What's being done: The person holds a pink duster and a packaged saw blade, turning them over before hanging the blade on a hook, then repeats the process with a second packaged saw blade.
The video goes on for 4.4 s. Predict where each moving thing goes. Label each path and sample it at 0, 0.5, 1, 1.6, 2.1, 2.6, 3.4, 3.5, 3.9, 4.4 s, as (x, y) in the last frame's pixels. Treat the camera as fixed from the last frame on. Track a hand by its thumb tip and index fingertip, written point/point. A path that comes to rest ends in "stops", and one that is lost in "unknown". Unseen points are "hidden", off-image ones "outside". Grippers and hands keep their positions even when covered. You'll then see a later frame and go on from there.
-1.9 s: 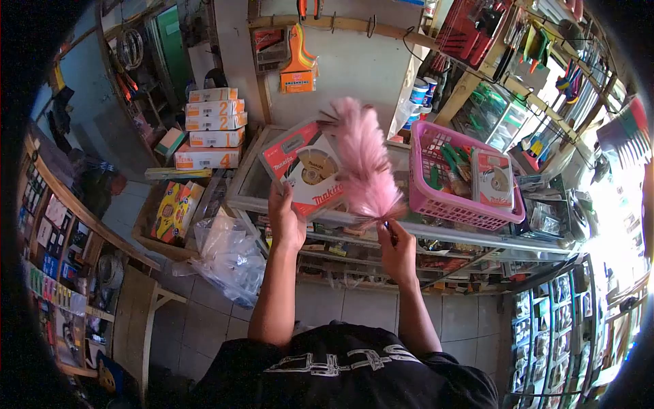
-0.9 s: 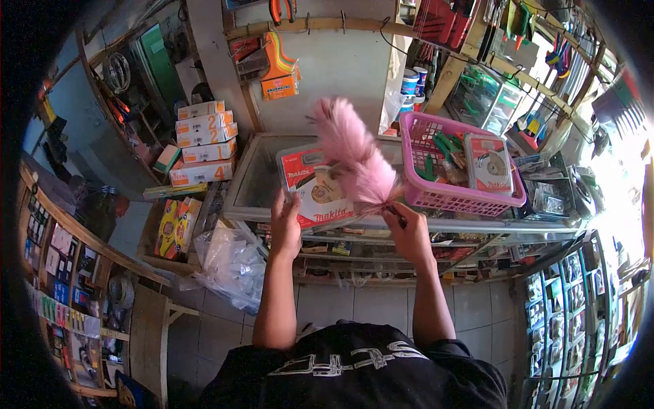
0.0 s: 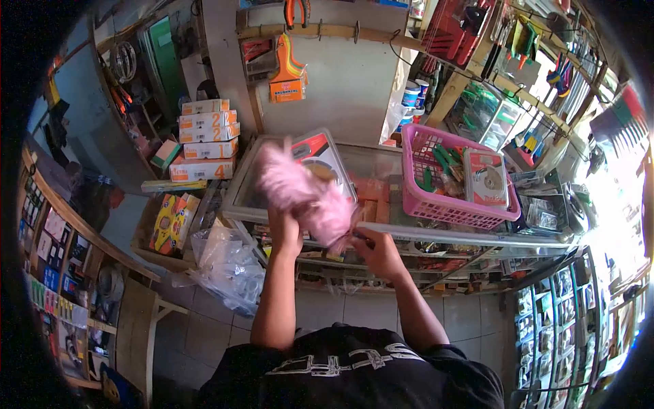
pink feather duster: (307, 197) (378, 164) (356, 145) (400, 150) (340, 177) (304, 187) (318, 197) (370, 172) (383, 172) (340, 215)
packaged Makita saw blade: (321, 169) (312, 190) (347, 227) (342, 192) (307, 187) (336, 179) (328, 177) (308, 187) (329, 188) (348, 187)
left hand: (291, 193)/(292, 182) (291, 196)/(292, 186) (336, 217)/(336, 199) (327, 213)/(337, 212) (314, 208)/(311, 196) (311, 212)/(308, 201) (298, 212)/(296, 200) (301, 208)/(298, 196) (323, 208)/(319, 193) (302, 212)/(307, 195)
right hand: (355, 236)/(356, 235) (390, 219)/(389, 229) (374, 227)/(378, 213) (371, 204)/(367, 205) (376, 231)/(377, 222) (357, 240)/(357, 227) (368, 237)/(369, 231) (384, 234)/(383, 234) (384, 242)/(383, 240) (389, 260)/(388, 252)

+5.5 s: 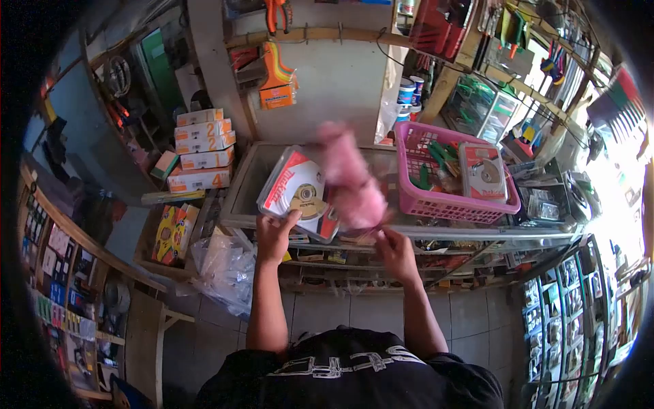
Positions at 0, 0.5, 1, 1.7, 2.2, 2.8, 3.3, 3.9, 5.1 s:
pink feather duster: (352, 181) (338, 173) (302, 197) (381, 161) (409, 162) (358, 226) (409, 188) (394, 208) (437, 178)
packaged Makita saw blade: (302, 194) (297, 217) (296, 219) (336, 221) (355, 202) (372, 191) (379, 201) (391, 186) (395, 193)
left hand: (295, 213)/(294, 206) (287, 221)/(286, 216) (285, 220)/(284, 215) (312, 229)/(329, 213) (350, 237)/(337, 215) (353, 234)/(342, 216) (370, 230)/(358, 209) (367, 224)/(356, 199) (383, 222)/(372, 205)
right hand: (377, 233)/(377, 244) (363, 224)/(363, 223) (356, 236)/(354, 236) (375, 222)/(371, 222) (382, 230)/(386, 232) (419, 254)/(416, 246) (438, 249)/(439, 236) (437, 261)/(435, 250) (444, 238)/(437, 246)

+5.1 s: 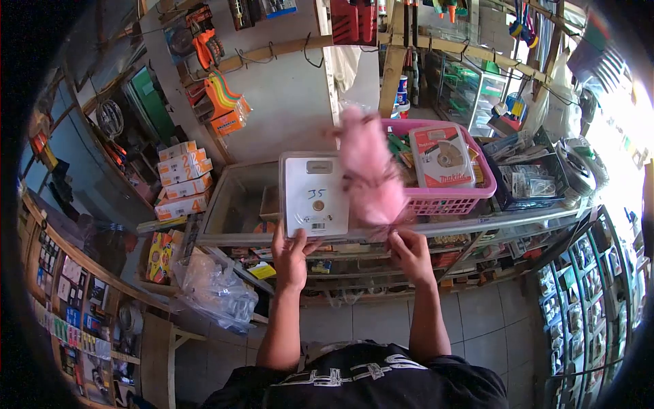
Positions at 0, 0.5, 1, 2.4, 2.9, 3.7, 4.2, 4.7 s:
pink feather duster: (370, 172) (327, 212) (309, 245) (430, 161) (405, 167) (282, 191) (249, 211) (240, 227)
packaged Makita saw blade: (315, 196) (322, 187) (314, 200) (354, 232) (334, 202) (260, 232) (242, 239) (253, 207)
left hand: (302, 228)/(295, 211) (292, 231)/(288, 215) (280, 243)/(277, 228) (305, 224)/(310, 207) (339, 229)/(333, 215) (253, 256)/(248, 240) (240, 254)/(237, 240) (244, 243)/(243, 229)
right hand: (387, 238)/(383, 247) (381, 263)/(380, 258) (378, 261)/(373, 250) (393, 233)/(395, 233) (374, 237)/(374, 239) (325, 241)/(325, 237) (298, 250)/(301, 247) (284, 246)/(288, 244)

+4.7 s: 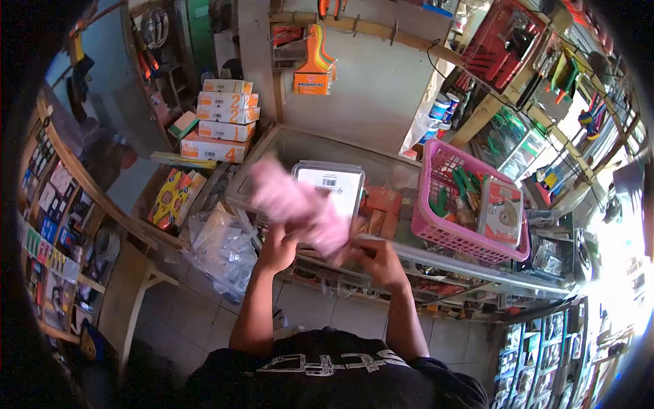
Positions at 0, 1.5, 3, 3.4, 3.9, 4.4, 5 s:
pink feather duster: (302, 210) (357, 171) stops
packaged Makita saw blade: (329, 194) (284, 170) outside outside outside outside outside
left hand: (307, 231)/(307, 214) (258, 185)/(265, 176) outside unknown
right hand: (353, 250)/(353, 246) (328, 187)/(328, 191) outside unknown

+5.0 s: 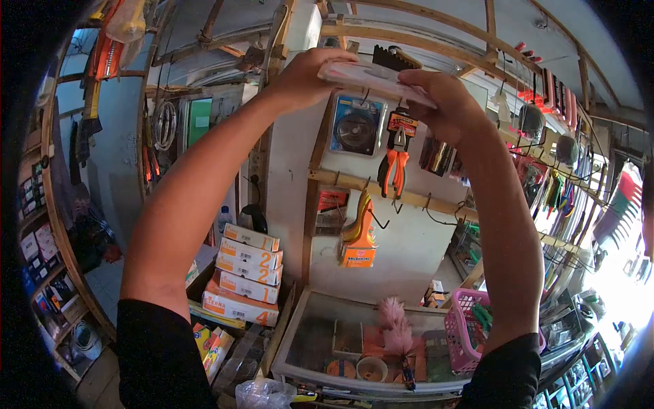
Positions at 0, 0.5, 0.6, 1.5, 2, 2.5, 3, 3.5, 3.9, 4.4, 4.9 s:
packaged Makita saw blade: (374, 83) (373, 94) (369, 106) (365, 129) (364, 126) (358, 128) (358, 124) (358, 122) (358, 120) (358, 129) (358, 129)
left hand: (352, 83)/(357, 60) (351, 90)/(360, 69) (341, 101)/(355, 72) (322, 103)/(349, 81) (360, 157)/(360, 103) (358, 150)/(359, 111) (356, 148)/(357, 111) (351, 139)/(356, 108) (348, 144)/(354, 114) (347, 177)/(353, 140) (398, 305)/(435, 286)
right hand: (404, 81)/(400, 78) (405, 84)/(396, 80) (399, 99)/(397, 86) (388, 134)/(400, 103) (370, 164)/(390, 107) (364, 160)/(371, 113) (367, 140)/(366, 112) (368, 137)/(366, 112) (369, 141)/(364, 114) (371, 174)/(371, 144) (459, 331)/(456, 285)

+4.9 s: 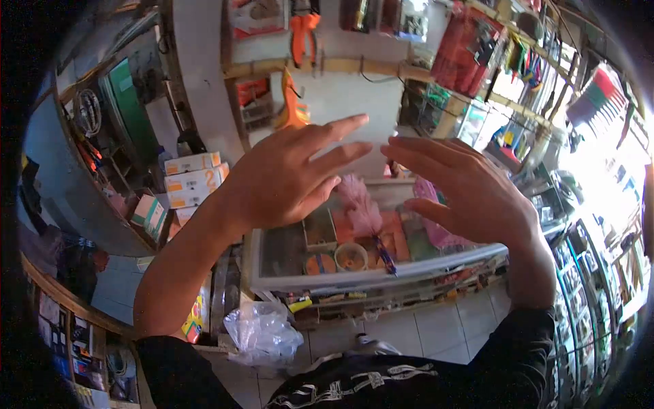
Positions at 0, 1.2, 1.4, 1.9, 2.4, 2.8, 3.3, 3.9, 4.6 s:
packaged Makita saw blade: hidden (505, 196) (503, 196) (504, 196) (503, 196) (506, 197) (516, 196) (477, 224) (334, 273)
left hand: (326, 182)/(364, 148) (493, 209)/(485, 181) (493, 209)/(481, 182) (492, 210)/(483, 182) (488, 204)/(486, 196) (492, 201)/(491, 201) (501, 199)/(500, 203) (477, 239)/(469, 229) (328, 290)/(322, 277)
right hand: (413, 205)/(393, 143) (512, 208)/(526, 182) (509, 210)/(520, 185) (513, 209)/(520, 189) (519, 205)/(517, 203) (519, 203)/(515, 201) (523, 203)/(523, 201) (498, 229)/(496, 220) (380, 253)/(387, 238)

